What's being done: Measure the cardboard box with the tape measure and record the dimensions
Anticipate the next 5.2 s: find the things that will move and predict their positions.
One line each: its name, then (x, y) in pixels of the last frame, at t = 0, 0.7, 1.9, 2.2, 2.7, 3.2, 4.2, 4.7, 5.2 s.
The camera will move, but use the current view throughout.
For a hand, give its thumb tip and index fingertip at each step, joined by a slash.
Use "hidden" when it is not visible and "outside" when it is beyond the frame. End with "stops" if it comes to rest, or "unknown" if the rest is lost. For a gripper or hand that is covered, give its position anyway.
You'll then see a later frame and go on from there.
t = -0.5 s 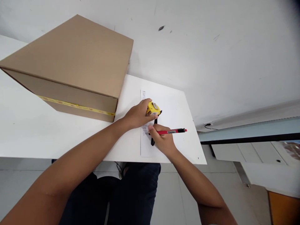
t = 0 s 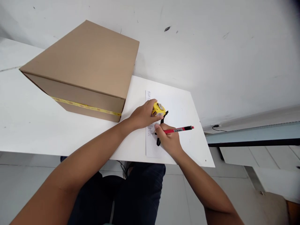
cardboard box with yellow tape: (87, 71) (87, 71) (87, 71) (87, 71) (87, 71) (87, 71) (80, 72) (76, 122) (56, 138)
yellow tape measure: (158, 109) (159, 110) (160, 107) (101, 207) outside outside hidden hidden outside
red and black pen: (176, 130) (177, 131) (178, 110) (176, 101) (161, 110) (161, 114) stops
left hand: (162, 117)/(158, 103) (162, 117)/(158, 104) (163, 116)/(157, 90) (112, 214)/(106, 164) unknown
right hand: (156, 125)/(164, 137) (155, 126)/(164, 138) (177, 109)/(177, 105) (168, 110)/(165, 112) (160, 116)/(161, 123) outside/(108, 210) unknown

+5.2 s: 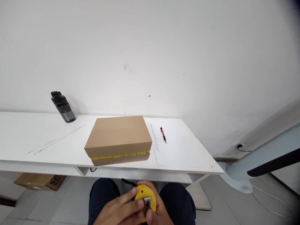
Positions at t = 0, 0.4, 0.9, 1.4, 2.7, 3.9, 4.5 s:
cardboard box with yellow tape: (119, 140) (119, 140) (119, 140) (119, 140) (116, 138) (130, 145) (130, 145)
yellow tape measure: (146, 199) (151, 177) (172, 133) (161, 134) (181, 170) (156, 187) (184, 166)
left hand: (136, 223)/(145, 211) (105, 180)/(110, 177) (80, 145)/(85, 141) (85, 151)/(88, 140) (152, 160)/(150, 141) (126, 201)/(130, 189) (90, 152)/(91, 147)
right hand: (148, 214)/(137, 184) (144, 187)/(156, 159) (170, 134)/(170, 127) (159, 137)/(161, 126) (181, 168)/(180, 163) (157, 198)/(159, 178) (178, 170)/(186, 156)

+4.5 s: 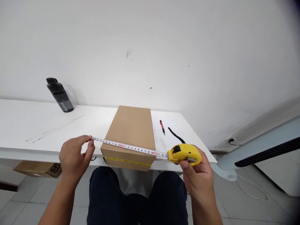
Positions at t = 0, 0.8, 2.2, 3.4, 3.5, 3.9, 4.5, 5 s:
cardboard box with yellow tape: (131, 137) (131, 137) (131, 137) (139, 127) stops
yellow tape measure: (185, 154) (171, 151) (157, 167) (145, 190) (152, 181) (152, 164) (190, 135) (175, 123)
left hand: (90, 141)/(92, 136) (102, 151)/(106, 140) (123, 157)/(113, 144) (138, 149)/(143, 138) (144, 174)/(143, 153) (141, 179)/(141, 168) (117, 143)/(119, 143) (129, 148)/(127, 140)
right hand: (179, 158)/(185, 146) (168, 157)/(171, 140) (157, 168)/(161, 153) (151, 188)/(141, 163) (161, 183)/(151, 153) (157, 171)/(153, 150) (180, 136)/(192, 123) (174, 126)/(178, 115)

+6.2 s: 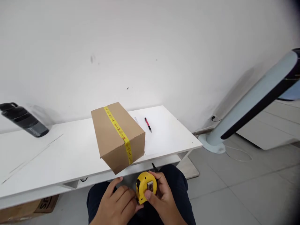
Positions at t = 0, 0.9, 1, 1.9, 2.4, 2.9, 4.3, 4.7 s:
yellow tape measure: (146, 187) (124, 179) (122, 180) (118, 134) (117, 137) (116, 140) (119, 140) (120, 139)
red and black pen: (148, 124) (148, 124) (148, 124) (149, 124) (148, 124) (154, 139) (160, 137) (161, 137)
left hand: (141, 204)/(138, 205) (115, 189)/(109, 169) (119, 187)/(114, 169) (116, 138)/(117, 131) (111, 144)/(117, 135) (112, 147)/(116, 139) (116, 146)/(119, 139) (116, 146)/(119, 139)
right hand: (146, 195)/(148, 178) (121, 182)/(124, 158) (121, 184)/(124, 160) (149, 126)/(148, 122) (152, 131)/(150, 118) (147, 136)/(151, 137) (146, 136)/(152, 143) (147, 136)/(150, 143)

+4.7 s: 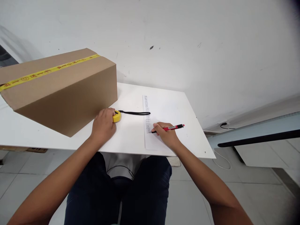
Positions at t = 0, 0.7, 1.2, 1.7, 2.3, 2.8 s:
red and black pen: (168, 129) (168, 129) (167, 128) (168, 128) (171, 127) (155, 113)
left hand: (109, 123)/(115, 116) (109, 123)/(115, 116) (110, 123)/(114, 115) (110, 122)/(114, 115) (111, 120)/(114, 111) (116, 121)/(117, 114)
right hand: (153, 123)/(153, 133) (153, 123)/(155, 133) (153, 122)/(155, 133) (153, 123)/(157, 134) (159, 118)/(156, 125) (160, 116)/(160, 110)

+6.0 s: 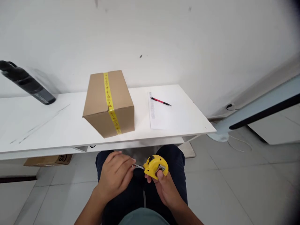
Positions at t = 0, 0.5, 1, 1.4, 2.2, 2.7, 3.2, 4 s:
cardboard box with yellow tape: (110, 104) (110, 104) (110, 104) (110, 104) (110, 104) (110, 104) (91, 97) (104, 114)
yellow tape measure: (156, 167) (154, 93) (139, 96) (140, 97) (145, 108) (169, 143) (154, 144) (158, 137)
left hand: (130, 164)/(135, 161) (67, 115)/(74, 109) (87, 123)/(80, 112) (86, 120)/(81, 113) (90, 132)/(89, 132) (132, 134)/(131, 121) (96, 104)/(92, 97) (42, 111)/(64, 106)
right hand: (159, 170)/(149, 174) (154, 98)/(151, 99) (137, 98)/(138, 99) (137, 100)/(137, 100) (143, 113)/(140, 112) (165, 146)/(161, 144) (155, 143)/(149, 144) (160, 138)/(154, 138)

